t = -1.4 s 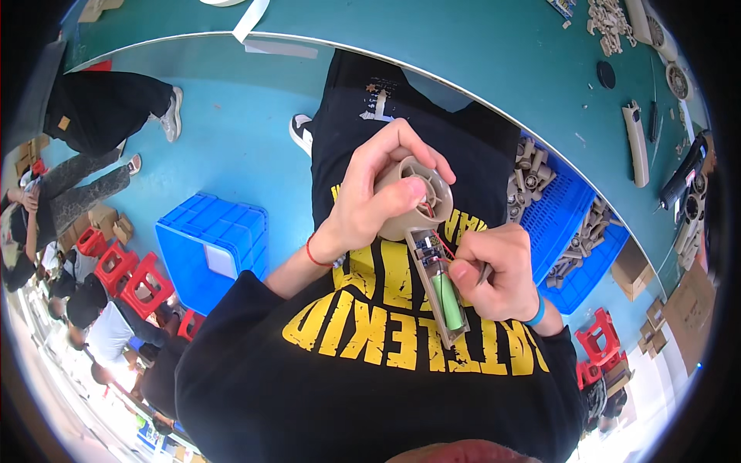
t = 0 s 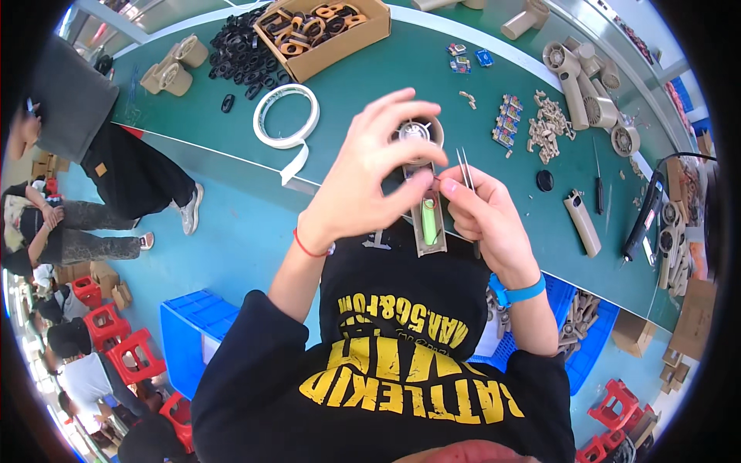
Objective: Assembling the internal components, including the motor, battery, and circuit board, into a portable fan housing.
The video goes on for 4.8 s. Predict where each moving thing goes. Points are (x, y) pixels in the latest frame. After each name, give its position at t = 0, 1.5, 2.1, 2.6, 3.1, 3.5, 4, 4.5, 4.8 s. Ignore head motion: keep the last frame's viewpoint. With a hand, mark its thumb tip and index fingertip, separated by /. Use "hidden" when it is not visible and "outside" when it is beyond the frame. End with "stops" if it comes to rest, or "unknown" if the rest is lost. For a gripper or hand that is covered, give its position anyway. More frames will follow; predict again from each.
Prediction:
metal tweezers: (467, 179) (429, 186) (432, 164) (436, 166) (431, 167) stops
left hand: (419, 172)/(434, 159) (417, 180)/(422, 175) (415, 179)/(433, 146) (414, 175)/(435, 144) stops
right hand: (446, 182)/(437, 187) (439, 189)/(451, 210) (446, 170)/(446, 171) (446, 174)/(451, 180) (442, 178)/(447, 180) (442, 184)/(449, 187) stops

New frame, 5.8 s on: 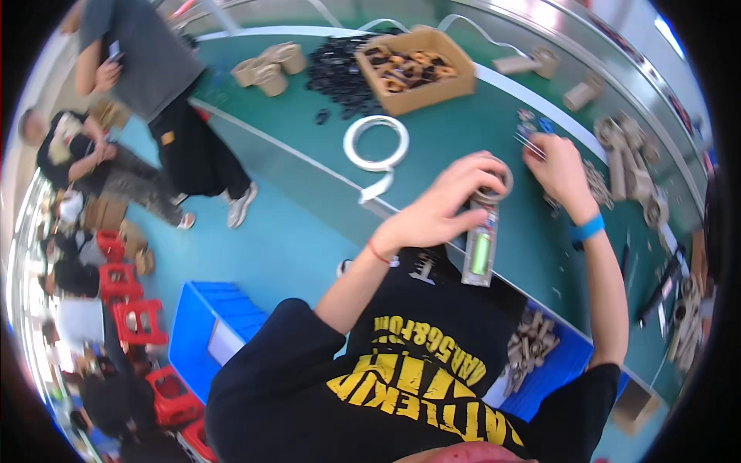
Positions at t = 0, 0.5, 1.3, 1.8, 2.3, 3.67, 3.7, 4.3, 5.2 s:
beige fan housing with green battery: (485, 215) (474, 229) (470, 233) (485, 229) (486, 232) (472, 133) (471, 131) hidden hidden
metal tweezers: (531, 147) (524, 119) (301, 82) (303, 96) (299, 93) (301, 100) (300, 101) (268, 193) (328, 169)
left hand: (483, 219)/(503, 194) (485, 219)/(498, 197) (499, 211)/(503, 182) (512, 201)/(515, 168) (500, 183)/(490, 146) (488, 169)/(468, 134) (489, 169)/(471, 135) (461, 195)/(454, 163) (265, 201)/(263, 205)
right hand: (531, 154)/(533, 150) (510, 134)/(513, 137) (307, 100)/(311, 94) (309, 108)/(313, 102) (305, 108)/(305, 104) (307, 104)/(308, 103) (304, 103)/(306, 101) (274, 200)/(277, 196) (326, 178)/(329, 177)

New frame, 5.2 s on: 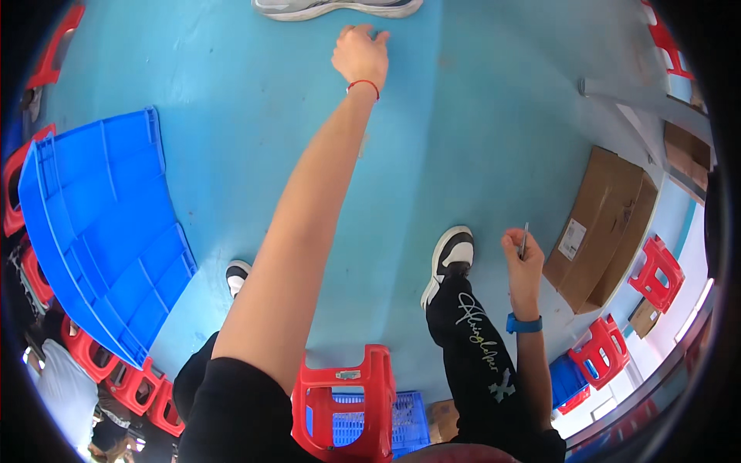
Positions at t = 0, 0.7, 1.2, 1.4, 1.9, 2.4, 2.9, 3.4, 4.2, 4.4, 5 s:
metal tweezers: (523, 241) (513, 238) hidden hidden hidden hidden outside outside outside outside outside
left hand: (384, 37)/(371, 33) (396, 116)/(388, 115) unknown

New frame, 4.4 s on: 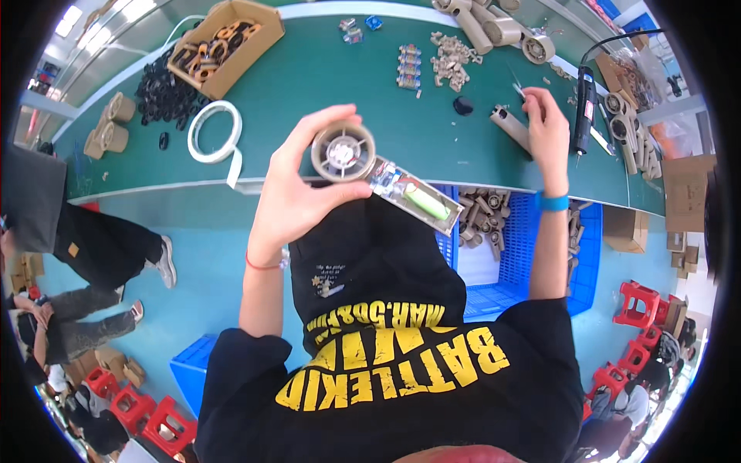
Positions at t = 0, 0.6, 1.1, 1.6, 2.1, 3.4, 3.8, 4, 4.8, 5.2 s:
beige fan housing with green battery: (380, 175) (435, 229) (418, 141) (413, 144) (595, 138) (366, 138) stops
tiny beige wire cover clip: (418, 94) (418, 94) (418, 94) (418, 94) (418, 94) (418, 94) (416, 105) (416, 113) (363, 119) (370, 119)
left hand: (369, 187)/(353, 113) (426, 234)/(451, 157) (419, 163)/(427, 89) (418, 174)/(424, 87) (357, 128)/(358, 99) (374, 135)/(345, 85) (365, 126)/(347, 80) (363, 123)/(347, 78) (381, 137)/(357, 77) (383, 138)/(360, 81)
right hand: (528, 95)/(524, 89) (459, 218)/(416, 221) (443, 141)/(397, 178) (425, 156)/(398, 184) (627, 290)/(636, 249) (416, 122)/(409, 118) (430, 109)/(424, 101) (426, 114)/(423, 106) (371, 119)/(371, 108) (386, 115)/(375, 112)

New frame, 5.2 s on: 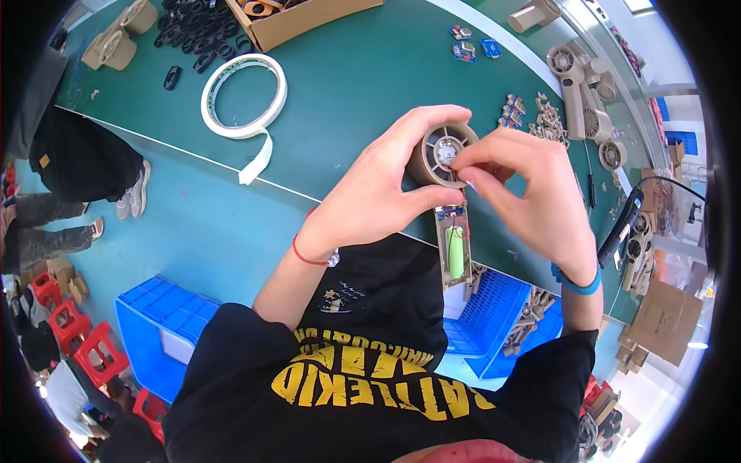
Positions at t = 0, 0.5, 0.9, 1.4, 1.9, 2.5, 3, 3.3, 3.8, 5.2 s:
beige fan housing with green battery: (449, 197) (456, 199) (456, 201) (457, 201) (458, 202) (456, 203) (459, 206) (462, 203) (460, 202) (466, 202)
tiny beige wire cover clip: (455, 171) (476, 188) hidden hidden hidden hidden hidden hidden (486, 176) (468, 184)
left hand: (459, 201)/(466, 121) (451, 202)/(451, 177) (439, 201)/(455, 172) (436, 200)/(455, 173) (437, 200)/(459, 174) (437, 202)/(461, 175) (438, 204)/(463, 184) (437, 201)/(460, 179) (440, 196)/(453, 113) (446, 196)/(463, 111)
right hand: (474, 177)/(466, 169) (491, 200)/(487, 190) (508, 192)/(499, 180) (479, 205)/(481, 186) (466, 206)/(473, 198) (464, 211)/(475, 205) (468, 216)/(479, 204) (502, 184)/(500, 162) (495, 185)/(498, 171) (491, 207)/(475, 183)

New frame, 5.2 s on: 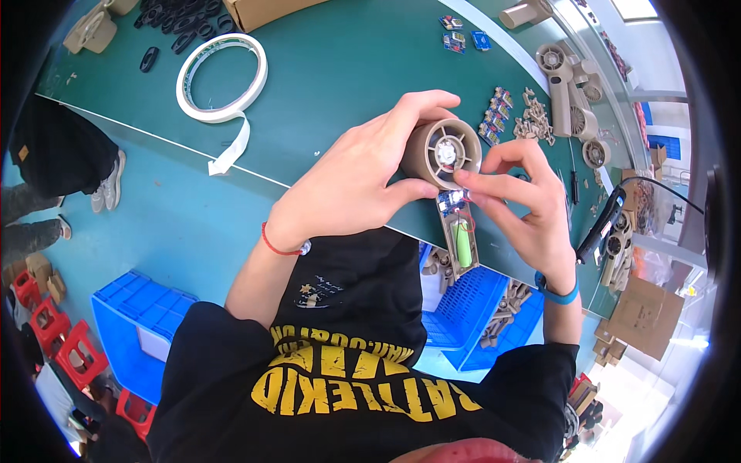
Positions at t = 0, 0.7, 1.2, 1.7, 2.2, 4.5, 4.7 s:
beige fan housing with green battery: (450, 194) (449, 193) (444, 193) (442, 191) (448, 191) (468, 195) (467, 194)
round black cap: (523, 186) (523, 186) (523, 186) (523, 186) (521, 183) (483, 172) (482, 171)
left hand: (429, 187)/(452, 101) (429, 187)/(453, 105) (418, 190)/(445, 107) (417, 190)/(444, 174) (435, 188)/(447, 175) (467, 204)/(450, 134) (468, 203)/(450, 134)
right hand: (476, 200)/(461, 175) (471, 194)/(456, 171) (467, 190)/(456, 169) (537, 194)/(540, 169) (518, 196)/(521, 169) (486, 200)/(483, 148) (485, 199)/(482, 148)

